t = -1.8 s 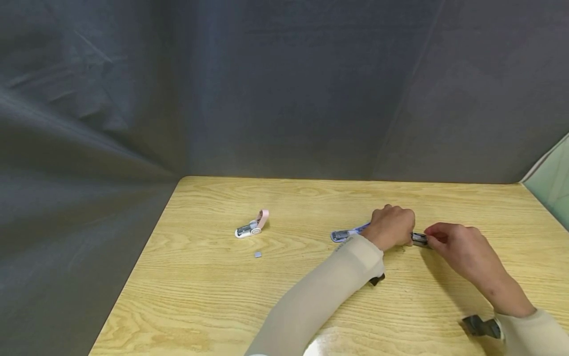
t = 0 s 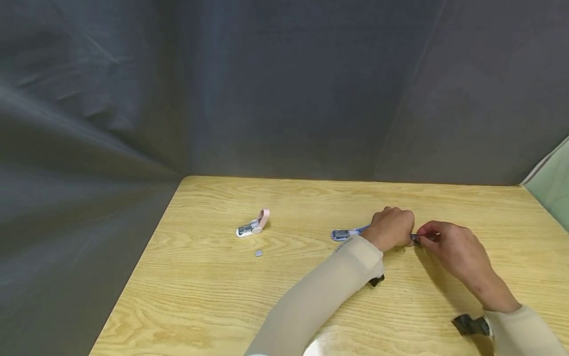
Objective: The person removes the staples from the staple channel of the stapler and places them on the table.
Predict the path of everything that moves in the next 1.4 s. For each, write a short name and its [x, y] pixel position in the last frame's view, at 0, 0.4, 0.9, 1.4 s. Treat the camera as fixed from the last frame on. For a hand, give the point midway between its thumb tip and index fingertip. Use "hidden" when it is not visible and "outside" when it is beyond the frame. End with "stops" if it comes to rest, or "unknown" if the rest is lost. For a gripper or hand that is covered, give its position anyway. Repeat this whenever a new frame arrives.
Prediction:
white and grey stapler: hidden [420, 240] [437, 240] [437, 239]
small silver staple strip: hidden [425, 241] [419, 261] [417, 261]

